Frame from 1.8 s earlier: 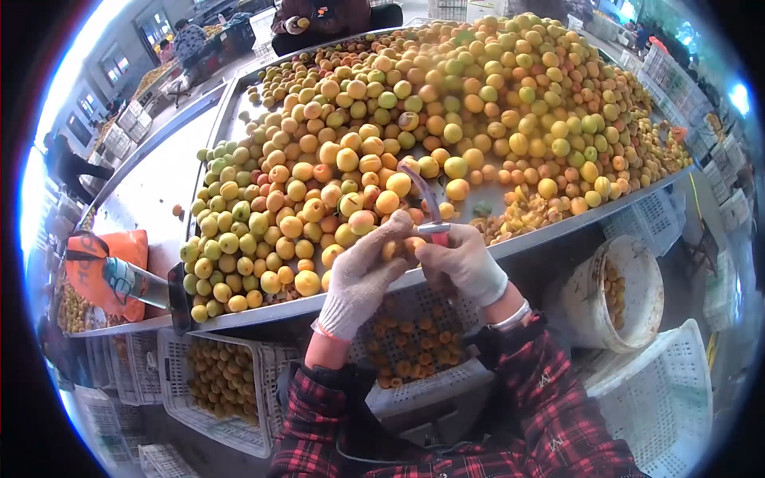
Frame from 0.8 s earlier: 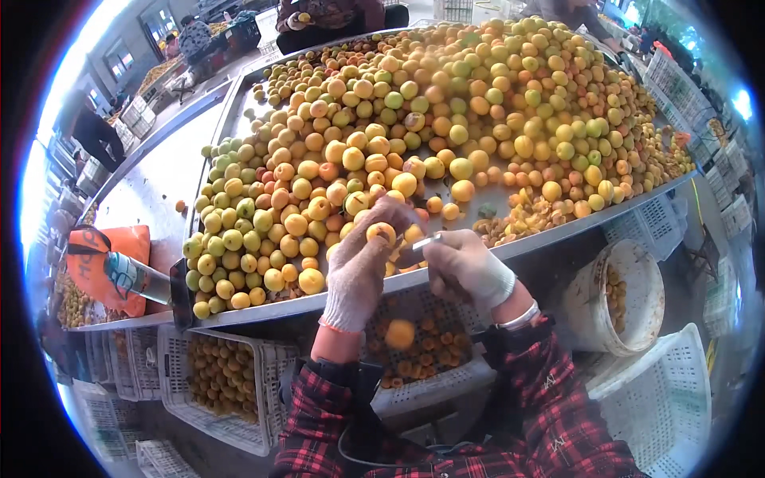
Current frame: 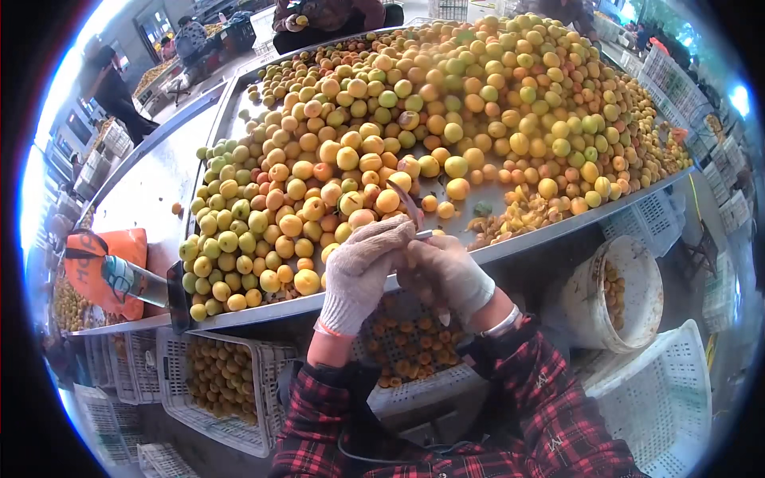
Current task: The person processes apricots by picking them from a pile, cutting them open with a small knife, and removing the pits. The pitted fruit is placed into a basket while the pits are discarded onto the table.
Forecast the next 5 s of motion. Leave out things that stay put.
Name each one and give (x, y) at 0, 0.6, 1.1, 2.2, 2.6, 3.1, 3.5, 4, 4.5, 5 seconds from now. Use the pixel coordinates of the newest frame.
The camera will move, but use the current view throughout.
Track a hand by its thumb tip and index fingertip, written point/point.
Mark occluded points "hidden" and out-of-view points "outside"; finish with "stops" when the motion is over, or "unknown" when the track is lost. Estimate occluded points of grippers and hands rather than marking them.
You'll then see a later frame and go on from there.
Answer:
small curved knife: (421, 231) (422, 224) (441, 226) (428, 228) (428, 231) (512, 197) (509, 199) (500, 204) (499, 208) (443, 217)
orange apricot: (393, 240) (404, 244) (414, 250) (404, 250) (392, 247) (421, 258) (433, 269) (424, 275) (425, 277) (398, 263)
left hand: (395, 255)/(403, 236) (401, 255)/(394, 218) (416, 275)/(415, 223) (385, 252)/(400, 225) (397, 247)/(400, 222) (408, 254)/(422, 242) (423, 261)/(437, 252) (411, 257)/(427, 256) (415, 256)/(427, 258) (383, 244)/(404, 243)
right hand: (411, 242)/(405, 263) (416, 233)/(402, 248) (421, 239)/(417, 261) (413, 229)/(403, 255) (403, 240)/(398, 244) (498, 183)/(474, 188) (480, 187)/(467, 193) (468, 192)/(458, 199) (471, 193)/(455, 203) (422, 225)/(427, 214)

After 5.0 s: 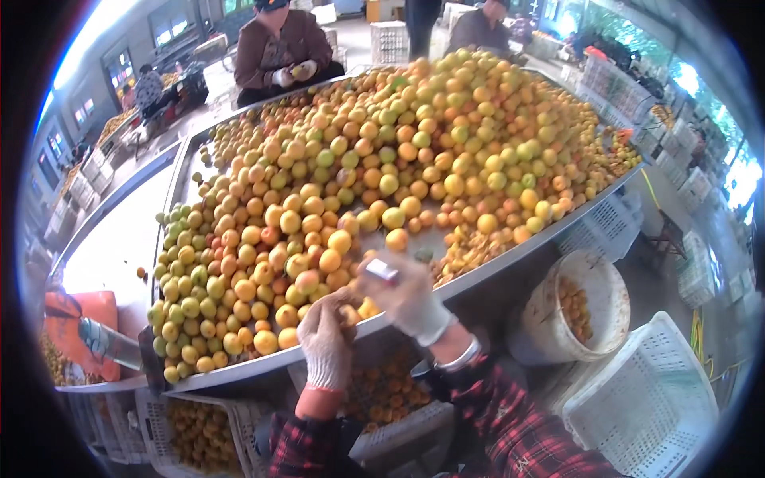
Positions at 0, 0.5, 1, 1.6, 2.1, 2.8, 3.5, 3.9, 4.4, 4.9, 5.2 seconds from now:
small curved knife: (381, 269) (345, 304) (413, 247) (389, 260) (364, 273) (360, 306) (351, 310) (341, 313) (330, 315) (319, 317) (312, 321)
orange apricot: (348, 315) (359, 327) (371, 340) hidden hidden hidden hidden hidden hidden hidden hidden
large yellow apricot: hidden hidden (375, 303) (364, 307) (334, 303) (320, 299) (317, 310) (319, 304) (334, 301) (324, 310) (330, 311)
left hand: (332, 299)/(351, 296) (338, 301)/(348, 289) (360, 328)/(373, 325) (322, 296)/(335, 294) (361, 316)/(344, 278) (342, 313)/(325, 270) (346, 317)/(333, 281) (319, 312)/(317, 289) (302, 300)/(330, 285) (314, 303)/(309, 282) (313, 310)/(305, 278)
right hand: (362, 279)/(366, 268) (348, 315)/(356, 305) (409, 252)/(412, 238) (370, 306)/(378, 295) (350, 283)/(352, 296) (349, 326)/(343, 315) (339, 326)/(344, 315) (325, 329)/(323, 311) (328, 327)/(333, 316) (309, 335)/(304, 330) (301, 343)/(293, 341)

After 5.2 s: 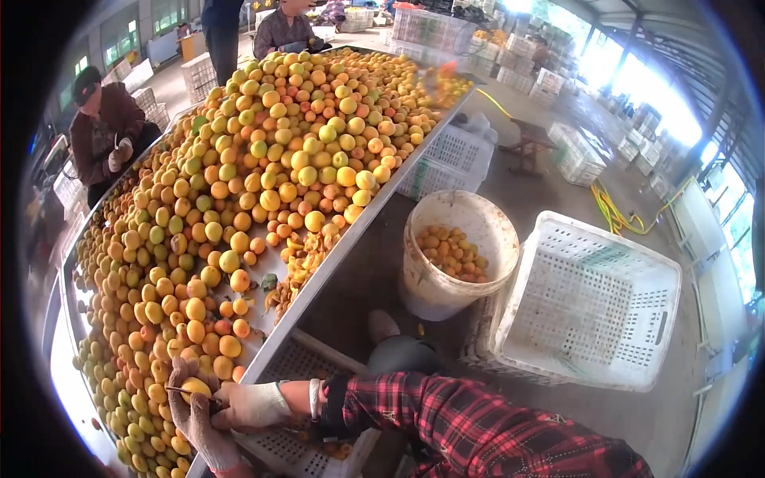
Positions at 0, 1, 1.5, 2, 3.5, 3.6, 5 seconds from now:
small curved knife: (209, 399) (223, 357) (223, 366) (239, 298) (245, 292) (246, 289) (240, 322)
large yellow apricot: (196, 390) (197, 395) (198, 397) (235, 386) (254, 393) (251, 391) hidden
left hand: (194, 393)/(179, 366) (225, 372)/(196, 348) (159, 393)/(178, 360) (204, 373)/(224, 349) (239, 375)/(245, 358) (228, 374)/(238, 356) (258, 384)/(252, 363)
right hand: (212, 423)/(210, 424) (213, 359)/(215, 378) (211, 382)/(226, 397) (225, 292)/(208, 311) (228, 291)/(214, 310) (227, 291)/(215, 306) (251, 327)/(245, 320)

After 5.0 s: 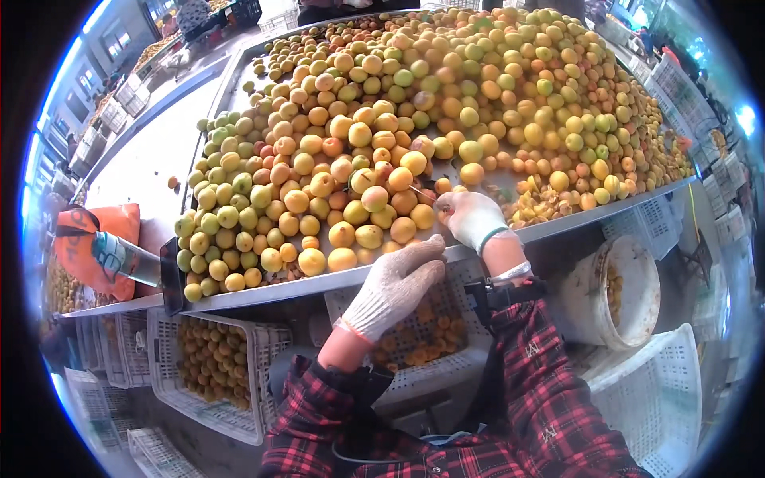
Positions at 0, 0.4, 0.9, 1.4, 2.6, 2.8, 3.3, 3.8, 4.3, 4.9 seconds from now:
small curved knife: (438, 204) (442, 206) (436, 238) (433, 249) (421, 255) (425, 252) (411, 256) (410, 261) (412, 263) (457, 219)
small orange-red apricot: (446, 216) (413, 226) (410, 223) (410, 235) (399, 236) (414, 237) (409, 241) (405, 238) (399, 233) (399, 226)
left hand: (437, 269)/(439, 246) (412, 245)/(397, 204) (411, 239)/(412, 207) (408, 250)/(412, 212) (413, 250)/(408, 204) (425, 252)/(412, 202) (421, 255)/(415, 215) (413, 246)/(406, 213) (408, 238)/(398, 203) (422, 256)/(422, 209)
right hand: (446, 216)/(441, 206) (424, 222)/(419, 213) (412, 254)/(411, 250) (408, 263)/(405, 259) (401, 267)/(398, 256) (407, 262)/(403, 254) (395, 259)/(394, 258) (396, 256)/(396, 256) (385, 268)/(377, 249) (428, 229)/(422, 239)

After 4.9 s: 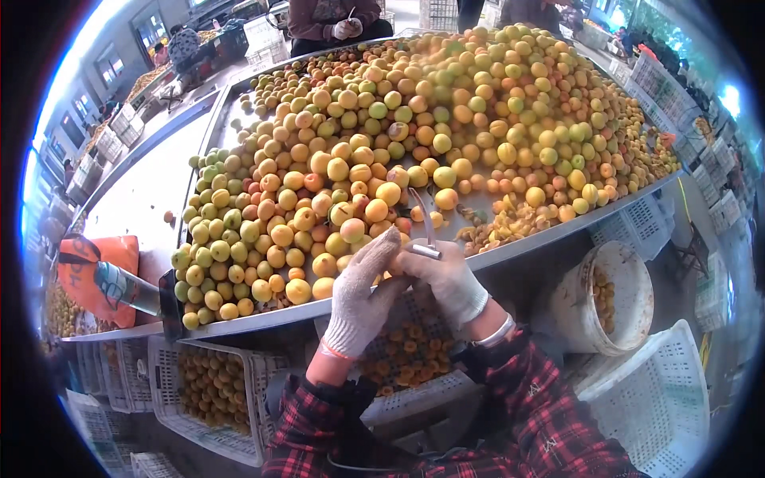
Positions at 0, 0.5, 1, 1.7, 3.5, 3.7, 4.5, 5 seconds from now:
small curved knife: (429, 245) (435, 269) (511, 213) (491, 222) (476, 220) (475, 220) (484, 217) (494, 208)
small orange-red apricot: (373, 255) (372, 249) (406, 286) (412, 304) (363, 261) (362, 255) (356, 267) hidden
left hand: (399, 282)/(395, 238) (374, 256)/(377, 228) (400, 267)/(417, 256) (409, 270)/(418, 255) (356, 237)/(370, 234) (350, 233)/(361, 227) (351, 246)/(359, 233) (355, 249)/(350, 226)
right hand: (401, 257)/(398, 266) (416, 266)/(408, 290) (500, 195)/(470, 200) (458, 212)/(439, 222) (440, 211)/(433, 217) (440, 213)/(434, 218) (451, 206)/(441, 216) (461, 201)/(455, 209)

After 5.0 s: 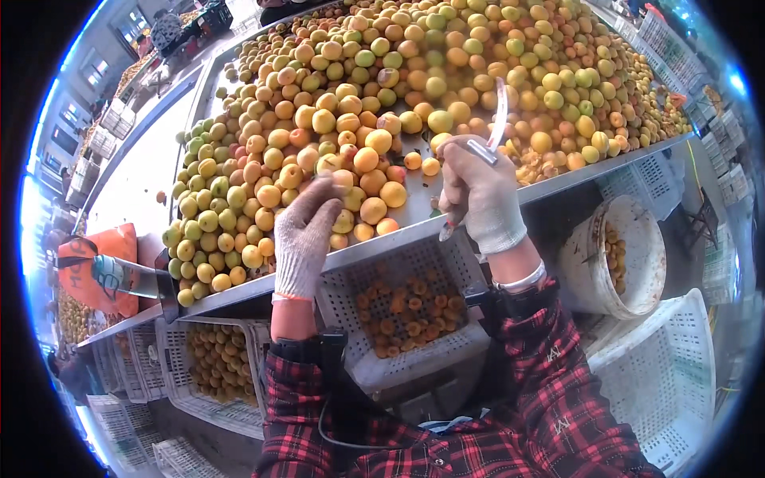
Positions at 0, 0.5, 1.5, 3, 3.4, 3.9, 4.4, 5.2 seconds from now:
small curved knife: (489, 151) (450, 172) (382, 234) (383, 242) (377, 239) (376, 241) (381, 245) (394, 253)
yellow-green apricot: hidden (338, 181) (350, 221) (349, 217) (344, 216) (349, 220) (348, 218) (366, 235)
left hand: (338, 205)/(333, 181) (341, 193)/(331, 166) (322, 222)/(359, 194) (355, 226)/(366, 190) (343, 223)/(340, 179) (376, 231)/(356, 189) (366, 232)/(358, 183) (387, 262)/(384, 203)
right hand: (450, 143)/(444, 153) (436, 174)/(422, 177) (360, 259)/(353, 242) (359, 252)/(362, 234) (360, 243)/(369, 233) (362, 254)/(362, 242) (352, 258)/(355, 250) (361, 274)/(361, 272)

